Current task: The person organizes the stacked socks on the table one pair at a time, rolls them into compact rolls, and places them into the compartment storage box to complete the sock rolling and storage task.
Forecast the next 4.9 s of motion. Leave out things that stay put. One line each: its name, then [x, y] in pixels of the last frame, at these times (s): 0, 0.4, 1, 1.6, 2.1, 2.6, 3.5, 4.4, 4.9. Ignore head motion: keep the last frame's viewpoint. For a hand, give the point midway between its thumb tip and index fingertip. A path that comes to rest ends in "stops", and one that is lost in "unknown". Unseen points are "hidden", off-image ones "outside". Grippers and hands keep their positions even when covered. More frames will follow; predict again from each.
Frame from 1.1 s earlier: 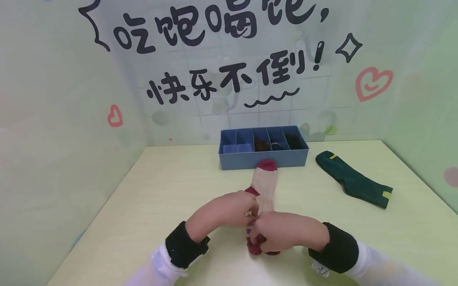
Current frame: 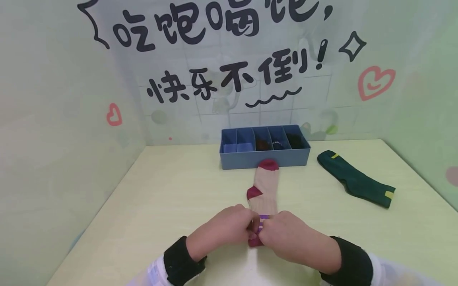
left hand: [249, 232] [257, 238] [251, 245] [255, 230] [259, 231] [259, 226] [258, 226] [259, 230] [253, 224]
right hand: [263, 238] [261, 238] [262, 244] [266, 231] [269, 230] [269, 233] [269, 229] [266, 229] [262, 225]

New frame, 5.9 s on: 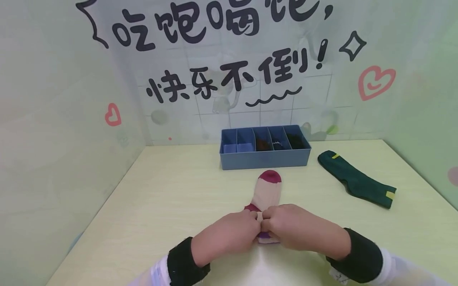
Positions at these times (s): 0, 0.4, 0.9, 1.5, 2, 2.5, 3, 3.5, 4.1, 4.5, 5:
left hand: [251, 233] [250, 230] [251, 226] [252, 222] [254, 224] [258, 226] [255, 220] [255, 221] [253, 222] [252, 225] [256, 231]
right hand: [259, 234] [261, 234] [265, 231] [262, 227] [267, 227] [270, 232] [269, 228] [268, 223] [266, 223] [263, 226] [262, 227]

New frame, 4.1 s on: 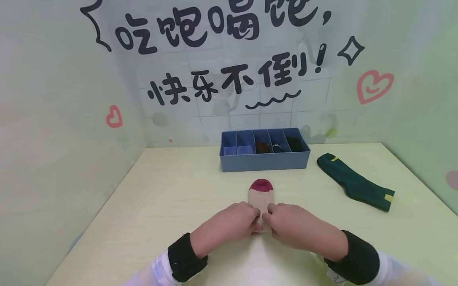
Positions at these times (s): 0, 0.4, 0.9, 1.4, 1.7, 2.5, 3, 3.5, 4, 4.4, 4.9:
beige socks with maroon toes and purple stripes: [261, 207] [259, 210] [262, 214] [262, 213] [262, 211] [264, 211] [263, 210] [263, 214] [262, 215] [259, 215] [258, 227]

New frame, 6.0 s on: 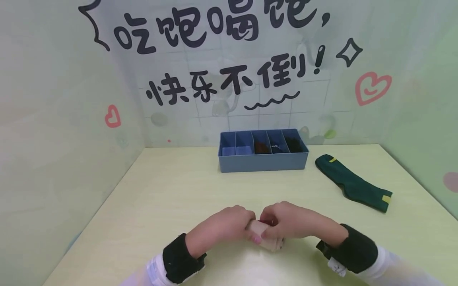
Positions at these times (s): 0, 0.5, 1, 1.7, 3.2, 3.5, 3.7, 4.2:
beige socks with maroon toes and purple stripes: [265, 236] [261, 224] [247, 144] [239, 148] stops
dark green socks with yellow marks: [354, 185] [354, 185] [354, 185] [354, 185] [354, 185] [347, 182] [347, 184] [296, 207]
left hand: [251, 232] [252, 214] [244, 194] [244, 204] [239, 196] [238, 192] [235, 198] [248, 207]
right hand: [258, 229] [255, 221] [245, 140] [233, 142] [293, 167] [336, 176] [332, 184] [281, 207]

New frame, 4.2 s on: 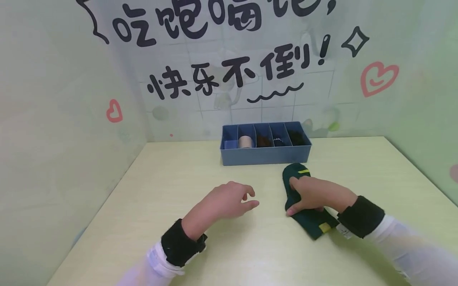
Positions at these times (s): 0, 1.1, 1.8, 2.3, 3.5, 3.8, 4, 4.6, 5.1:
dark green socks with yellow marks: [303, 203] [269, 209] [271, 208] [271, 206] [269, 204] stops
left hand: [251, 201] [257, 246] [258, 245] [260, 236] [253, 227] [255, 230] [254, 226] [255, 222] [254, 219]
right hand: [284, 201] [277, 239] [278, 235] [271, 231] [270, 231] [269, 229] [270, 226] [270, 220] [269, 221]

